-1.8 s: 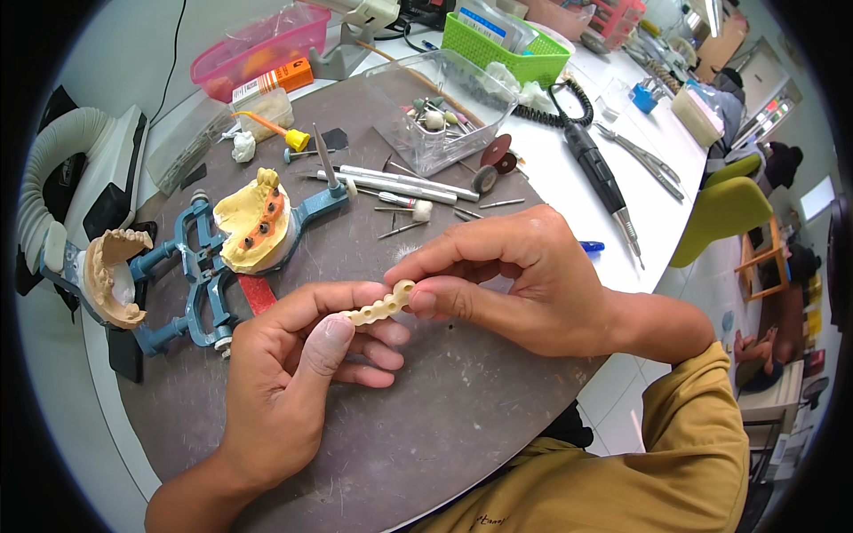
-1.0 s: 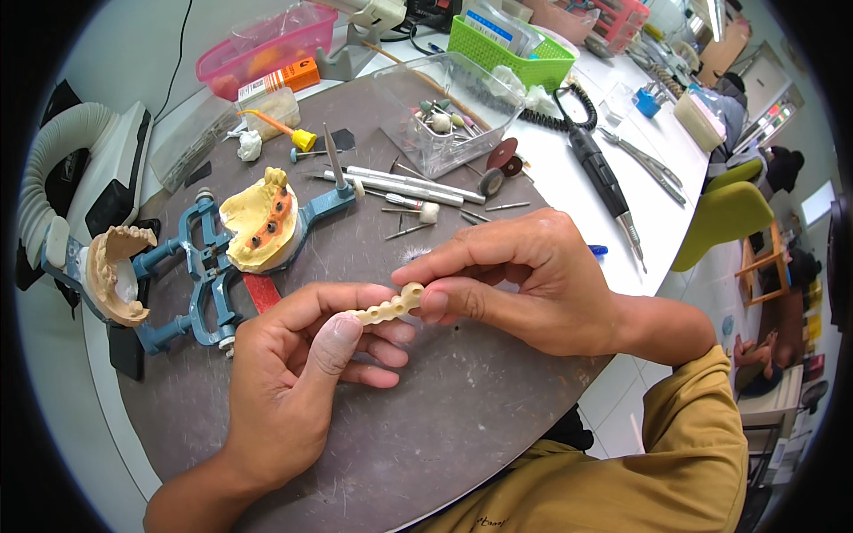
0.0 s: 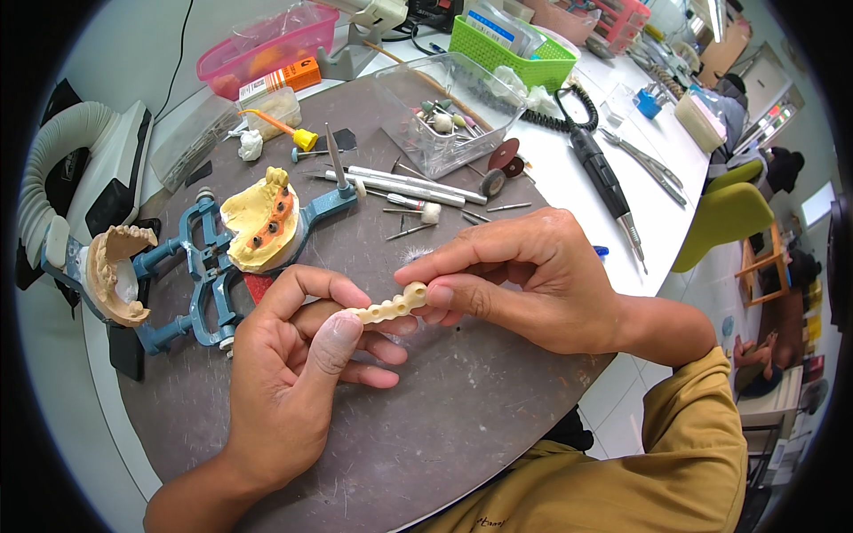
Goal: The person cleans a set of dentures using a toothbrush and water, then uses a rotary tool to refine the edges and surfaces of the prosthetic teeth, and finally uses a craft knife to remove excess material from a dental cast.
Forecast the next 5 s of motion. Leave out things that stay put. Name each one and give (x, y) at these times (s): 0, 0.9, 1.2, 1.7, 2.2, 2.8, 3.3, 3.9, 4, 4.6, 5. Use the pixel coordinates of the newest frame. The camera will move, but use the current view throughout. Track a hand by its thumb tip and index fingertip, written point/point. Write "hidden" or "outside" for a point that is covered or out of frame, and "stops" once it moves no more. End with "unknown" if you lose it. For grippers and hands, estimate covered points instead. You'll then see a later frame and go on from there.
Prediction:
right hand: (431, 292)/(408, 278) (437, 288)/(416, 275) (434, 287)/(414, 274) (435, 290)/(415, 275) (436, 292)/(419, 277) (435, 296)/(418, 286) (439, 314)/(414, 274) (445, 305)/(429, 272) stops

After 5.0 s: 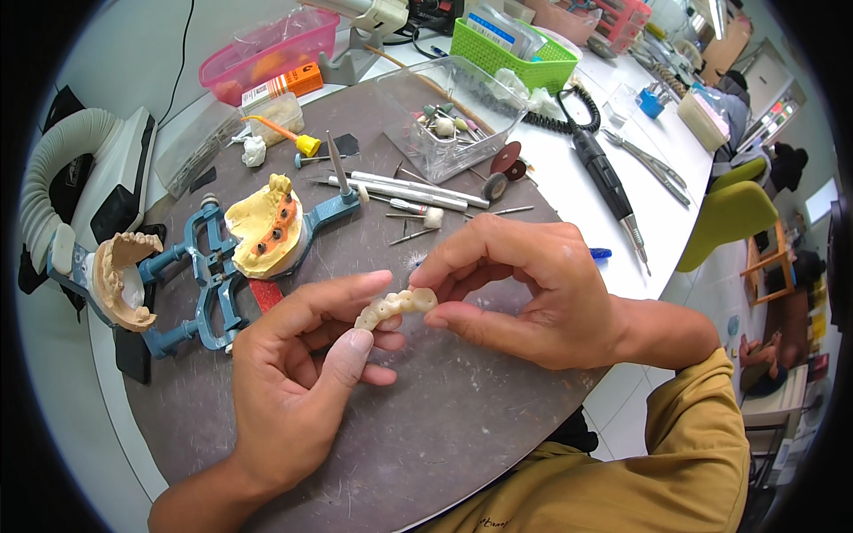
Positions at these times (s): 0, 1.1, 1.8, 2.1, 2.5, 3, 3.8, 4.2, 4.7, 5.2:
ivory dental bridge: (396, 304) (392, 312) (398, 312) (398, 311) (394, 334) (348, 311) (365, 318) (362, 324) (381, 353) (468, 303)
blue and clear toothbrush: (600, 253) (600, 253) (600, 253) (600, 253) (600, 253) (509, 263) (481, 314) (495, 230) (491, 243) (491, 243)
left hand: (366, 332)/(380, 280) (372, 334)/(392, 296) (383, 346)/(388, 293) (368, 327)/(386, 291) (370, 325)/(391, 300) (354, 299)/(360, 264) (367, 316)/(381, 288) (374, 317)/(381, 292) (389, 341)/(369, 315) (315, 300)/(273, 232)
right hand: (443, 309)/(431, 279) (438, 316)/(430, 289) (438, 310)/(418, 281) (440, 306)/(420, 283) (435, 327)/(407, 295) (531, 273)/(528, 255) (517, 313)/(491, 297) (528, 245)/(504, 217) (437, 370)/(440, 339) (499, 291)/(495, 281)

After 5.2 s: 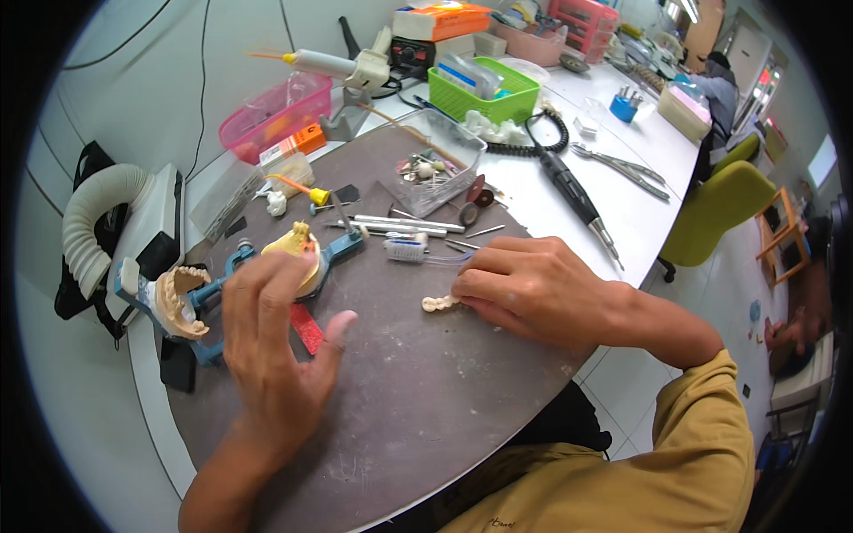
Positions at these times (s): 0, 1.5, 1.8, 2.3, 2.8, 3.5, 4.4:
ivory dental bridge: (441, 302) (467, 288) stops
silver craft knife: (411, 223) (595, 265) (489, 216) (390, 274) (448, 293) (544, 321) (553, 398)
yellow dental cast with implants: (299, 253) (330, 328) (336, 329) (322, 321) (383, 380) (395, 387) (406, 388)
blue dental articulator with beige cast: (227, 280) (244, 354) (246, 354) (238, 355) (277, 361) stops
left hand: (334, 312)/(301, 262) (348, 362)/(313, 290) (361, 342)/(330, 277) (349, 320)/(328, 294) (411, 393)/(378, 327) (402, 399)/(387, 343) (401, 401)/(398, 345)
right hand: (479, 298)/(474, 290) (581, 265)/(591, 255) (469, 292)/(479, 268) (389, 294)/(407, 277) (413, 128)/(402, 171) (454, 365)/(458, 351) (469, 377)/(451, 365)

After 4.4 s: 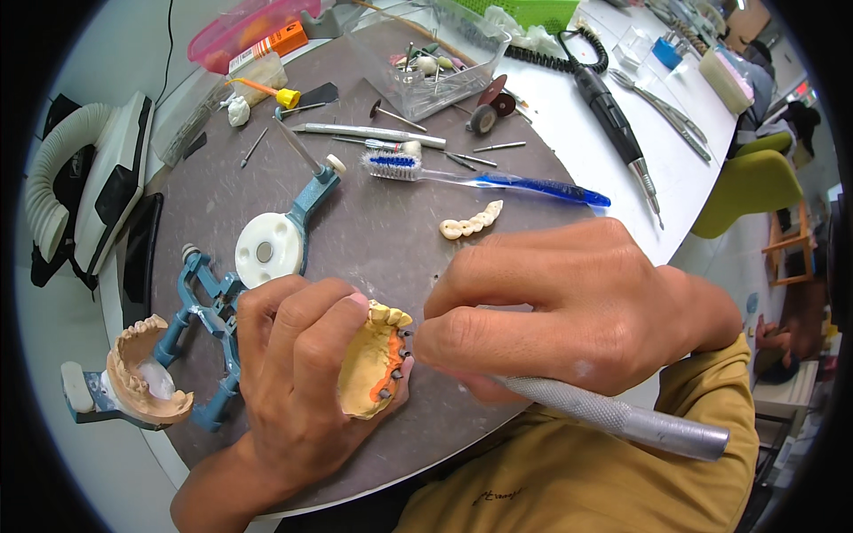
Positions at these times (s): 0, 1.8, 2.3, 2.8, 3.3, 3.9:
silver craft knife: (573, 400) (620, 314) (493, 156) (532, 170) stops
yellow dental cast with implants: (373, 360) (387, 289) (373, 284) (367, 301) stops
left hand: (375, 360)/(365, 300) (361, 347)/(371, 318) (348, 358)/(340, 318) (340, 366)/(318, 322) (404, 328)/(369, 273) (481, 423)/(407, 385)
right hand: (462, 348)/(438, 335) (598, 304)/(614, 273) (547, 170)/(550, 161) (700, 109)/(698, 105) (649, 69)/(670, 47) (728, 133)/(741, 143)

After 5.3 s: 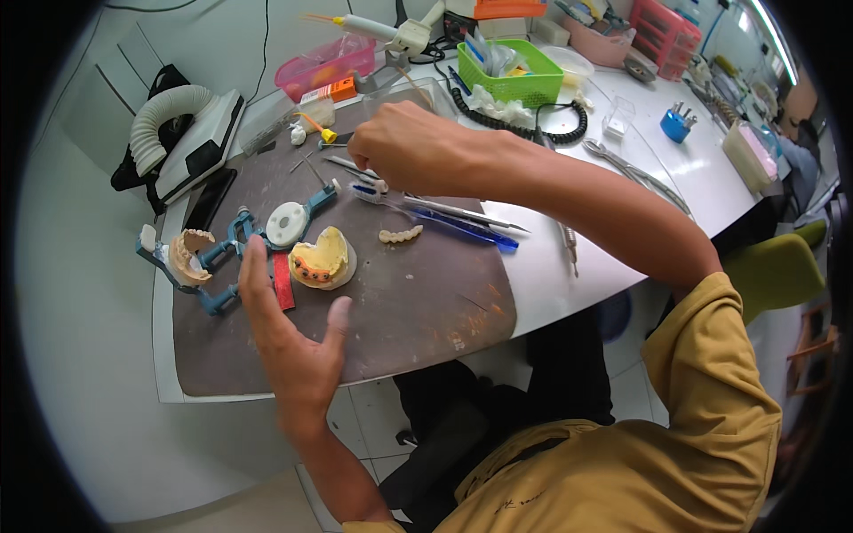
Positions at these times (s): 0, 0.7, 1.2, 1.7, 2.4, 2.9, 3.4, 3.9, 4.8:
yellow dental cast with implants: (321, 260) (321, 260) (321, 260) (321, 260) (337, 303) (337, 287) (341, 291) (347, 309) (348, 311)
blue dental articulator with beige cast: (239, 248) (239, 248) (246, 238) (243, 222) (252, 225) stops
small metal screwdriver: hidden hidden hidden hidden (366, 243) (359, 230) (351, 231) (353, 253) (365, 255)
left hand: (331, 301)/(254, 240) (344, 326)/(299, 275) (281, 304)/(281, 263) (288, 267)/(285, 231) (330, 330)/(345, 254) (366, 327)/(330, 249) (361, 330)/(334, 251) (369, 346)/(335, 259) (364, 351)/(338, 258)
right hand: (392, 155)/(393, 158) (379, 138)/(378, 128) (574, 203)/(574, 196) (570, 195)/(568, 166) (347, 254)/(333, 229) (353, 241)/(351, 224) (350, 239)/(337, 221) (354, 246)/(388, 237) (368, 243)/(399, 227)

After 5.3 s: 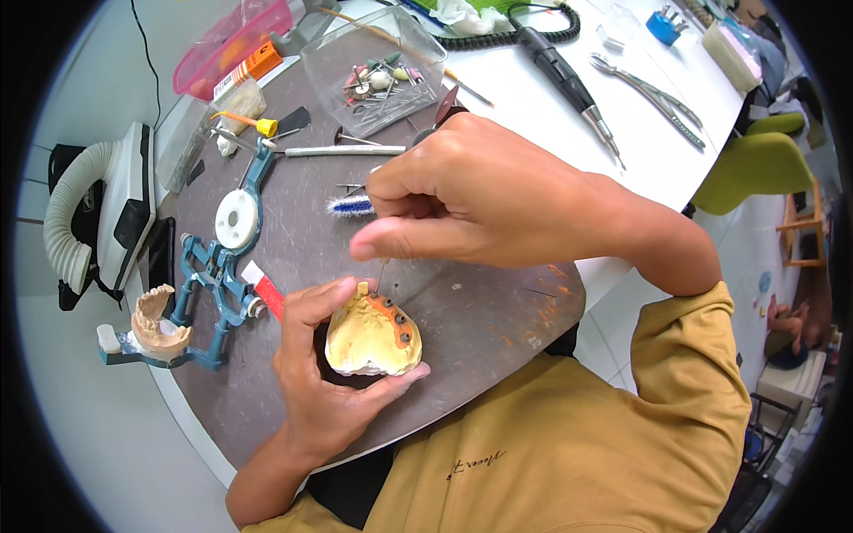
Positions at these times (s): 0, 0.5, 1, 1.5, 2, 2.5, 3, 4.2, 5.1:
yellow dental cast with implants: (372, 334) (373, 338) (374, 341) (373, 343) (374, 341) (374, 339) (372, 338) (359, 318) (359, 318)
small metal screwdriver: (382, 266) (388, 246) (390, 230) (394, 235) (394, 239) (397, 235) (392, 231) (374, 203) (348, 223)
left hand: (420, 368)/(350, 283) (420, 370)/(351, 281) (421, 374)/(352, 281) (424, 376)/(353, 283) (424, 377)/(354, 282) (427, 379)/(329, 269) (427, 381)/(327, 267) (331, 264)/(331, 265) (313, 263)/(316, 259)
right hand: (394, 248)/(422, 218) (398, 253)/(413, 218) (390, 250)/(401, 213) (400, 251)/(410, 233) (406, 266)/(408, 236) (398, 261)/(417, 226) (414, 235)/(402, 230) (402, 217)/(396, 199) (408, 146)/(400, 133)

